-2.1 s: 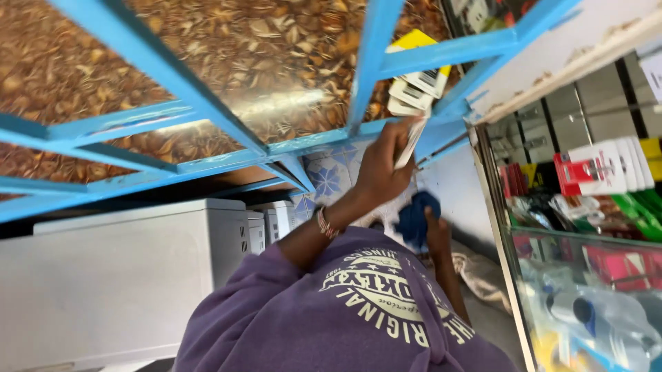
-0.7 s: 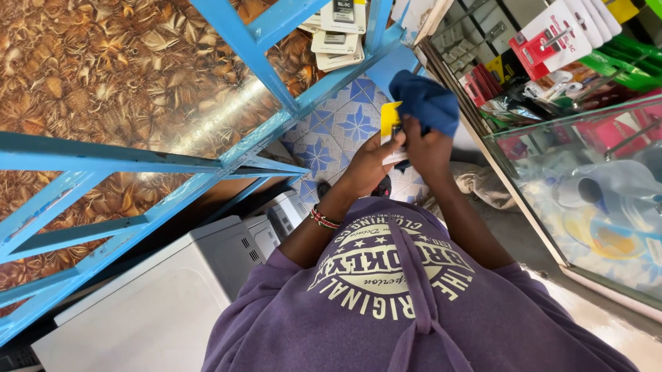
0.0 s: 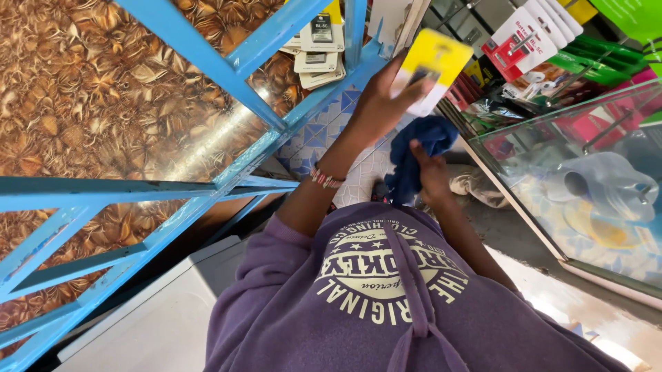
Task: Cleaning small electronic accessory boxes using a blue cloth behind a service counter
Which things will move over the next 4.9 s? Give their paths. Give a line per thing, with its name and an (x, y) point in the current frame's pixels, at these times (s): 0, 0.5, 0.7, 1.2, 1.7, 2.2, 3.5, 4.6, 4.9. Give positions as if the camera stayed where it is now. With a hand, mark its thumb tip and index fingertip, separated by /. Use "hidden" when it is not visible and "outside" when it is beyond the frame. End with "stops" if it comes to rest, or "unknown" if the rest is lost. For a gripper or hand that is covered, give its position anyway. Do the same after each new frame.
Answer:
blue cloth: (417, 153) (408, 166) (398, 167) (389, 168) (398, 122) (328, 154) (366, 146) (408, 169) (392, 167)
yellow and white battery pack: (430, 70) (446, 30) (464, 6) stops
yellow and white battery pack: hidden hidden hidden (329, 21) (333, 69) (337, 118) (353, 110) (448, 20) (448, 20)
left hand: (431, 86)/(426, 64) (441, 47)/(428, 25) (391, 71)/(380, 41) (332, 15)/outside (360, 122)/(354, 102) (318, 113)/(349, 98) (351, 108)/(377, 91) (367, 65)/(375, 63) (327, 4)/(331, 1)
right hand: (412, 139)/(410, 149) (413, 143)/(416, 160) (403, 143)/(414, 165) (391, 147)/(410, 167) (377, 141)/(372, 125) (347, 169)/(338, 147) (367, 155)/(360, 133) (420, 160)/(412, 150) (402, 155)/(393, 147)

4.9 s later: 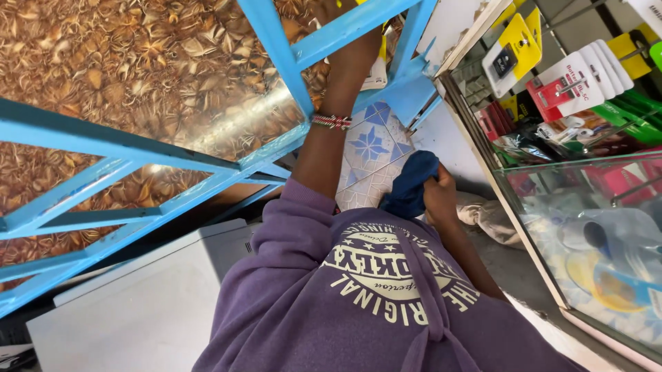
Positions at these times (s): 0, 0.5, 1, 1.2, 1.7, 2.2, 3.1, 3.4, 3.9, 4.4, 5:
blue cloth: (412, 184) (419, 186) (391, 124) (377, 142) (381, 135) (390, 130) (431, 190) (421, 185) (414, 176) (420, 181) (417, 184)
yellow and white battery pack: hidden (359, 70) (379, 167) (392, 118) (384, 129) (376, 140) (500, 72) (500, 71) (508, 51) stops
left hand: (391, 16)/(395, 13) (368, 75)/(363, 61) (363, 150)/(398, 131) (353, 119)/(390, 122) (369, 127)/(406, 122) (367, 120)/(399, 117) (525, 42)/(511, 66) (507, 56)/(493, 71) (365, 14)/outside (357, 16)/outside (389, 14)/outside
right hand: (424, 174)/(416, 164) (437, 172)/(433, 163) (372, 157)/(393, 113) (367, 161)/(390, 124) (374, 157)/(388, 117) (386, 148)/(399, 109) (439, 180)/(435, 177) (427, 176)/(424, 169) (418, 167)/(416, 159) (427, 171)/(426, 160) (424, 174)/(423, 164)

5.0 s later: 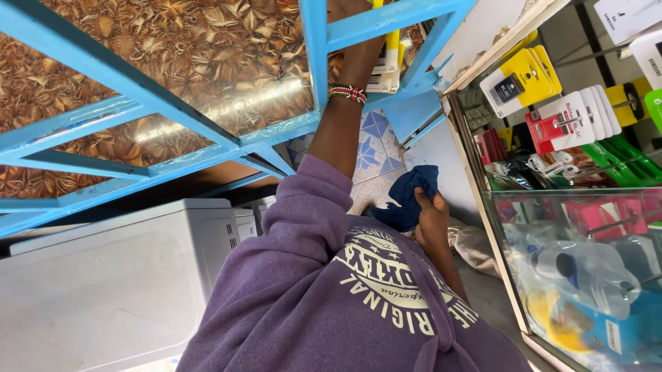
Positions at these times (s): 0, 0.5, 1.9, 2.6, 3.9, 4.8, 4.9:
blue cloth: (410, 196) (406, 189) (378, 163) (393, 145) (393, 164) (406, 190) (399, 198)
yellow and white battery pack: hidden (394, 90) (377, 122) (393, 135) (374, 126) (377, 130) (391, 137)
left hand: (417, 28)/outside (411, 95)/(378, 69) (349, 109)/(396, 110) (370, 115)/(407, 126) (340, 97)/(400, 105) (338, 107)/(401, 108) (351, 116)/(410, 120)
right hand: (418, 188)/(418, 178) (423, 179)/(424, 171) (390, 176)/(381, 153) (391, 159)/(391, 138) (396, 172)/(393, 152) (402, 171)/(404, 160) (395, 174)/(396, 168)

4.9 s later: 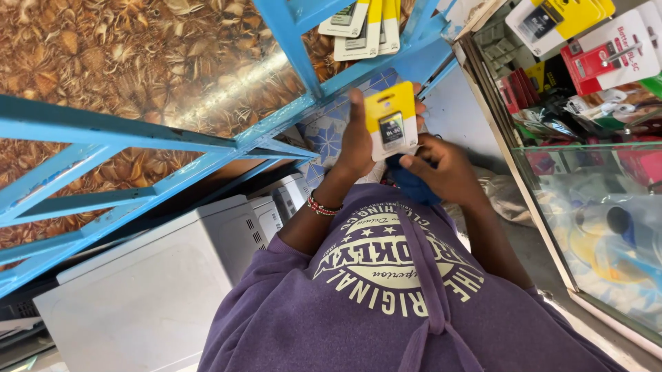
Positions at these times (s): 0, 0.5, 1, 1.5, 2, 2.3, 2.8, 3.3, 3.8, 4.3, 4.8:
blue cloth: (412, 180) (410, 183) (455, 132) (452, 130) (391, 125) (375, 137) (370, 150) (407, 133) (395, 153) (384, 171) (403, 181)
yellow and white battery pack: (391, 121) (409, 136) (519, 47) (540, 26) stops
yellow and white battery pack: hidden (385, 118) (365, 114) (369, 121) (377, 115) (386, 108) (371, 117) (382, 134) (361, 116) (359, 114) (369, 120)
left hand: (343, 98)/(413, 87) (391, 109)/(419, 97) (367, 97)/(381, 82) (361, 101)/(389, 91) (373, 84)/(410, 78) (354, 96)/(408, 93) (334, 89)/(395, 75) (352, 95)/(419, 91) (314, 85)/(386, 59) (309, 91)/(375, 63) (322, 91)/(395, 71)
right hand: (404, 155)/(405, 146) (411, 154)/(396, 152) (489, 87)/(479, 81) (493, 85)/(473, 82) (396, 138)/(399, 104) (394, 138)/(381, 120) (393, 163)/(370, 143) (422, 134)/(413, 101) (409, 159)/(399, 126) (405, 178)/(379, 157) (410, 152)/(399, 158)

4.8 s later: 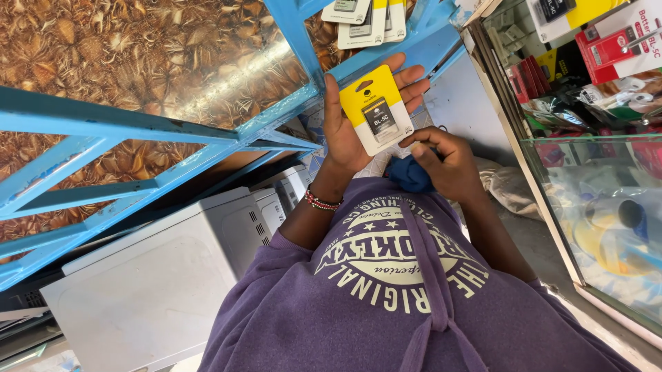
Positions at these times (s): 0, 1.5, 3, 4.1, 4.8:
blue cloth: (410, 173) (463, 120) (417, 128) (437, 90) (451, 103)
yellow and white battery pack: (375, 110) (535, 29) (555, 6) stops
yellow and white battery pack: (345, 9) (345, 9) outside (404, 109) (389, 111)
left hand: (326, 78)/(402, 57) (383, 93)/(413, 90) outside (414, 133)/(419, 109) (372, 100)/(412, 74)
right hand: (417, 143)/(405, 148) (509, 65)/(499, 53) (421, 140)/(421, 127) (433, 117)/(435, 91) (443, 144)/(458, 99)

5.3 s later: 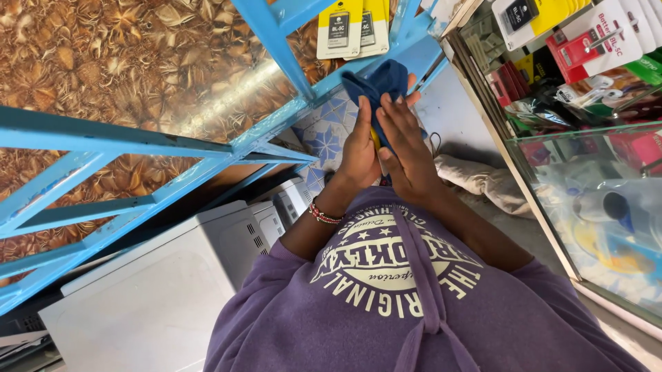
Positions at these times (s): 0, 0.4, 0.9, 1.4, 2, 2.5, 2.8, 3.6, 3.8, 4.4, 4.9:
blue cloth: (380, 91) (434, 118) (389, 114) (375, 141) (398, 152) (402, 190) (432, 142) (437, 130) (432, 143) (406, 136) (408, 151)
yellow and white battery pack: (374, 136) (377, 136) (374, 132) (363, 108) (355, 113) (383, 133) (471, 56) (526, 11) stops
left hand: (368, 99)/(407, 84) (345, 98)/(400, 90) (356, 93)/(387, 88) (324, 86)/(382, 61) (310, 81)/(363, 55) (348, 86)/(408, 74) (357, 93)/(383, 73) (366, 86)/(380, 77) (372, 46)/(346, 21) (359, 20)/(338, 18) (365, 23)/(343, 22)
right hand: (383, 147)/(379, 109) (480, 100)/(458, 87) (378, 147)/(385, 98) (372, 158)/(357, 142) (399, 152)/(381, 135) (394, 157)/(382, 151) (449, 99)/(440, 89) (465, 76)/(450, 72) (458, 96)/(443, 88) (412, 162)/(408, 136) (411, 145)/(415, 142)

